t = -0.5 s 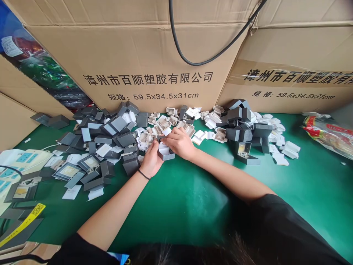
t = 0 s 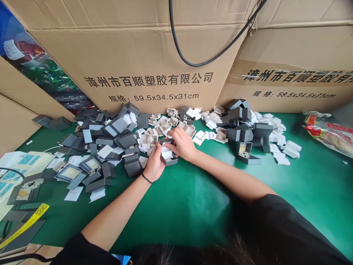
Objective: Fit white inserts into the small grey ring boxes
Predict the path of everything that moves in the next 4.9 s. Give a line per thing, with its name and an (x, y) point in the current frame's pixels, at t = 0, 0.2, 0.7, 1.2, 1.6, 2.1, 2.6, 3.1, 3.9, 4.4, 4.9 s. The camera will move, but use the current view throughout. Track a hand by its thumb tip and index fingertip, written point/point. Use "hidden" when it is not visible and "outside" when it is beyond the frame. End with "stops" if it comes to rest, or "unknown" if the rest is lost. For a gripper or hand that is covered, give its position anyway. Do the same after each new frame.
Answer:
grey ring box: (168, 152) (168, 155) (170, 157) (181, 165) (190, 158) (180, 147) (180, 150) (184, 153) (181, 151) stops
white ring box insert: (187, 129) (187, 129) (188, 130) (194, 121) (207, 128) (203, 134) (201, 137) (201, 135) (195, 143) stops
left hand: (160, 142)/(167, 140) (165, 144)/(167, 141) (171, 148)/(175, 145) (188, 163)/(191, 156) (194, 148)/(197, 146) (181, 141)/(186, 136) (180, 140)/(185, 138) (187, 144)/(190, 143) (182, 142)/(186, 139) (177, 139)/(182, 136) (179, 140)/(185, 137)
right hand: (165, 144)/(166, 137) (165, 144)/(166, 141) (188, 128)/(194, 130) (196, 120)/(200, 124) (209, 132)/(208, 126) (208, 133)/(200, 133) (205, 142)/(199, 133) (204, 143)/(199, 134) (194, 152)/(195, 137) (195, 150)/(192, 140) (195, 152)/(193, 139)

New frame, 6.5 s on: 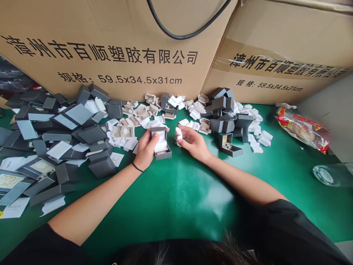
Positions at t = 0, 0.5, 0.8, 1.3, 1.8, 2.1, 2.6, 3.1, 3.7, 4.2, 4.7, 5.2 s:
grey ring box: (161, 143) (161, 140) (163, 139) (167, 139) (169, 140) (170, 140) (167, 140) (171, 143) (165, 134) (170, 139) stops
white ring box insert: (179, 135) (183, 132) (184, 130) (184, 131) (184, 130) (183, 132) (186, 130) (186, 127) (184, 127) (181, 130) (175, 137) (175, 142)
left hand: (159, 134)/(163, 129) (162, 136)/(160, 125) (166, 141)/(163, 128) (169, 146)/(167, 143) (169, 147)/(166, 147) (170, 148)/(170, 141) (161, 147)/(164, 127) (166, 145)/(160, 119) (167, 140)/(154, 118) (172, 146)/(163, 124) (172, 147)/(164, 124) (173, 147)/(167, 125)
right hand: (178, 141)/(178, 127) (186, 133)/(185, 124) (187, 132)/(186, 124) (188, 130)/(185, 124) (188, 130)/(184, 124) (187, 130)/(184, 124) (190, 128)/(188, 122) (191, 128)/(190, 121) (188, 129)/(188, 120) (184, 134)/(182, 123) (177, 145)/(174, 133) (176, 147)/(172, 137)

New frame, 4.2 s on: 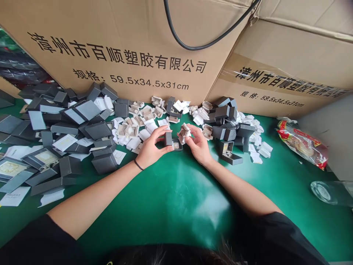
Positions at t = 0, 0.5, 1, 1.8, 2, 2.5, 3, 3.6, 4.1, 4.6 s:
white ring box insert: (185, 133) (178, 140) (178, 145) (176, 142) (178, 144) (179, 144) (179, 144) (180, 144) (179, 145) (178, 147)
left hand: (174, 148)/(168, 127) (175, 149)/(168, 126) (175, 150)/(171, 127) (172, 145)/(171, 126) (172, 145)/(173, 127) (172, 144)/(177, 130) (173, 146)/(174, 129) (173, 147)/(172, 125) (174, 147)/(175, 127) (174, 147)/(176, 127)
right hand: (188, 137)/(186, 127) (179, 148)/(177, 136) (179, 149)/(175, 140) (178, 150)/(176, 147) (179, 151)/(175, 148) (177, 150)/(176, 149) (179, 148)/(177, 143) (176, 148)/(175, 137) (179, 150)/(174, 147) (178, 152)/(175, 149)

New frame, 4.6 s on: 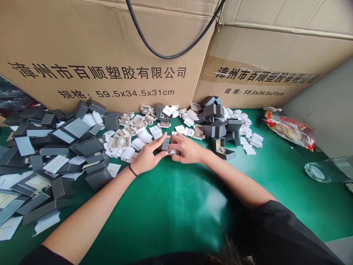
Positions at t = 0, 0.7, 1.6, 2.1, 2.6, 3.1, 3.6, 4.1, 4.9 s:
grey ring box: (167, 144) (167, 146) (167, 146) (166, 146) (166, 146) (166, 147) (169, 150) (170, 151) (167, 152)
white ring box insert: (172, 151) (173, 153) hidden hidden hidden hidden (173, 154) (175, 155) (168, 157)
left hand: (167, 152)/(167, 132) (169, 154)/(170, 133) (169, 155)/(171, 134) (169, 156)/(169, 134) (169, 154)/(170, 133) (169, 154)/(169, 134) (166, 155)/(168, 135) (167, 156)/(165, 134) (162, 148)/(160, 138)
right hand: (173, 156)/(169, 153) (170, 156)/(171, 153) (170, 156)/(169, 155) (170, 157)/(170, 155) (170, 155)/(169, 155) (173, 159)/(167, 152) (179, 147)/(172, 141) (175, 148)/(173, 151) (175, 147)/(173, 150)

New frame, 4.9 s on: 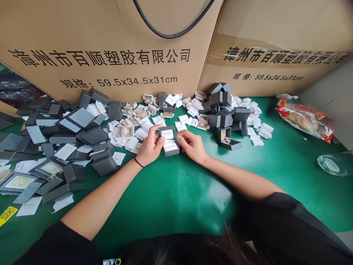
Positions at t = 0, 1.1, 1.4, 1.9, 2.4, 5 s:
grey ring box: (169, 141) (175, 141) (173, 142) (174, 140) (174, 139) (240, 107)
left hand: (164, 138)/(162, 128) (171, 141)/(171, 130) (172, 142)/(170, 128) (174, 144)/(173, 134) (173, 144)/(174, 135) (94, 128)/(101, 124)
right hand: (178, 137)/(176, 140) (174, 141)/(175, 144) (173, 143)/(176, 146) (173, 144)/(175, 144) (172, 145)/(173, 145) (172, 132)/(182, 147)

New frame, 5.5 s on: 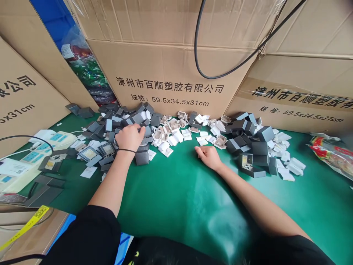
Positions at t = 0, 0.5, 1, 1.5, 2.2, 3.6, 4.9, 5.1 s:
grey ring box: hidden (134, 132) (160, 128) (186, 149) (170, 142) (177, 134) (187, 138) (189, 138)
white folded lining insert: (202, 141) (202, 141) (202, 141) (202, 141) (200, 138) (199, 138) (189, 143) (188, 145)
left hand: (146, 128)/(140, 128) (141, 130)/(136, 129) (154, 132)/(152, 124) (173, 144)/(181, 141) (164, 135)/(173, 136) (173, 126)/(186, 131) (182, 132)/(191, 135) (184, 133)/(191, 136)
right hand: (196, 147)/(202, 158) (195, 147)/(202, 158) (195, 146)/(199, 156) (191, 159)/(189, 146) (197, 131)/(196, 134) (197, 133)/(196, 133) (193, 139)/(191, 139) (191, 140)/(189, 139)

